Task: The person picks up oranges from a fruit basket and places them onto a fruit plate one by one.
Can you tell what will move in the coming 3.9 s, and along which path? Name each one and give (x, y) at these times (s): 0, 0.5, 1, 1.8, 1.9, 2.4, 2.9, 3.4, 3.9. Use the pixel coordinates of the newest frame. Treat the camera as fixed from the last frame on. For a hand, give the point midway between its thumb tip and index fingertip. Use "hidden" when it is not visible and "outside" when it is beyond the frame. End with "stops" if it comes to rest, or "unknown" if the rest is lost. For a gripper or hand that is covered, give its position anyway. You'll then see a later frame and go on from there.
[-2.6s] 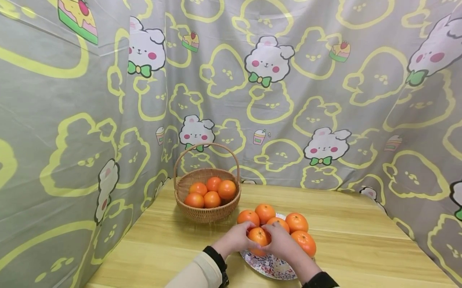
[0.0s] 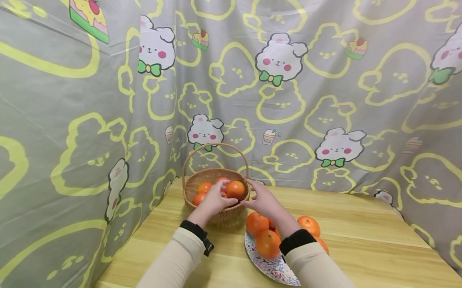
orange: (201, 200) (201, 200) (201, 200) (204, 202) (205, 203) (207, 201) (208, 199) (210, 197) (211, 193)
left hand: (239, 192) (226, 188) (215, 186) (216, 193) (215, 195) (211, 199) (213, 200) (217, 199) (218, 192)
right hand: (248, 192) (240, 187) (236, 188) (237, 190) (237, 190) (240, 193) stops

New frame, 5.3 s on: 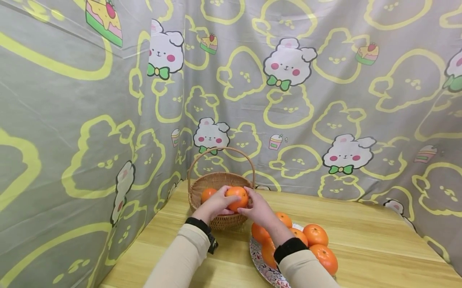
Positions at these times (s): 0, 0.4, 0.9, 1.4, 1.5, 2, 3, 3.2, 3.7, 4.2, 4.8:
orange: (236, 198) (242, 198) (250, 202) (260, 212) (262, 214) (279, 230) (295, 263) (294, 264) (293, 265) (294, 265) (292, 268)
left hand: (244, 194) (248, 194) (255, 199) (265, 210) (267, 211) (284, 228) (301, 264) (301, 266) (300, 265) (300, 264) (296, 246)
right hand: (246, 198) (248, 197) (255, 201) (264, 211) (267, 213) (283, 232) (296, 267) (295, 270) (296, 270) (297, 266) (290, 246)

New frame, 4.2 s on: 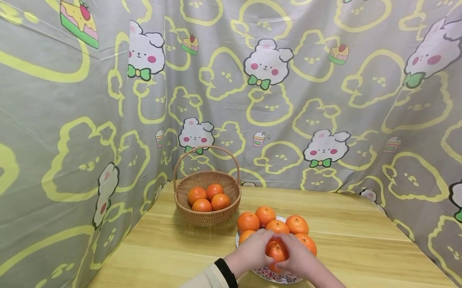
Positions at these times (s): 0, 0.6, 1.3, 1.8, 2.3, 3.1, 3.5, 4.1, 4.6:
orange: (201, 207) (201, 207) (201, 207) (201, 207) (201, 207) (205, 209) (206, 209) (209, 200) (212, 196)
left hand: (282, 252) (278, 235) (247, 198) (222, 184) (206, 191) (213, 206) (214, 208) (218, 196) (220, 193)
right hand: (279, 254) (272, 236) (246, 200) (235, 190) (232, 192) (238, 195) stops

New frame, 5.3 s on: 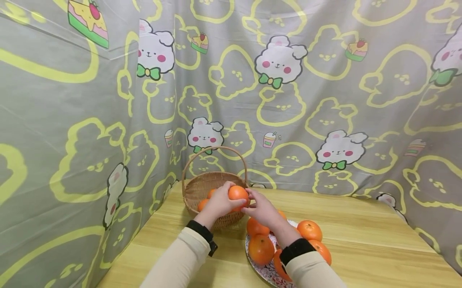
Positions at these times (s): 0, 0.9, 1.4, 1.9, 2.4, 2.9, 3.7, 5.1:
orange: (238, 197) (270, 216) (278, 225) (276, 227) (276, 226) (277, 220) stops
left hand: (246, 194) (276, 209) (286, 223) (283, 227) (281, 227) (282, 221) (283, 214) (282, 217)
right hand: (248, 199) (275, 214) (281, 225) (280, 226) (281, 224) (283, 219) (288, 211) (285, 216)

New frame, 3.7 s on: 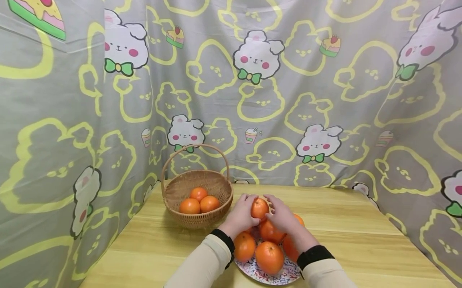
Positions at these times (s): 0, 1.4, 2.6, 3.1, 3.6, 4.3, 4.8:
orange: (259, 209) (259, 212) (275, 206) (273, 212) (274, 215) stops
left hand: (265, 209) (263, 213) (272, 208) (267, 211) (261, 210) (244, 199) (223, 194)
right hand: (269, 206) (266, 211) (280, 205) (279, 211) (280, 210) (261, 194) (237, 196)

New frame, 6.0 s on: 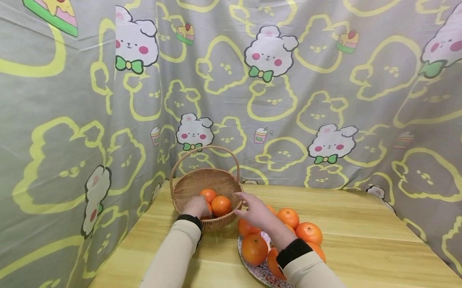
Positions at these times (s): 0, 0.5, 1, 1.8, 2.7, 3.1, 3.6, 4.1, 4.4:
orange: (204, 209) (205, 205) (214, 201) (239, 198) (266, 208) (267, 212) stops
left hand: (211, 209) (216, 206) (223, 200) (247, 195) (272, 206) (272, 211) (272, 212) (269, 209) (267, 207)
right hand: (239, 203) (240, 205) (240, 205) (250, 199) (274, 206) (274, 210) (275, 213) (274, 211) (271, 208)

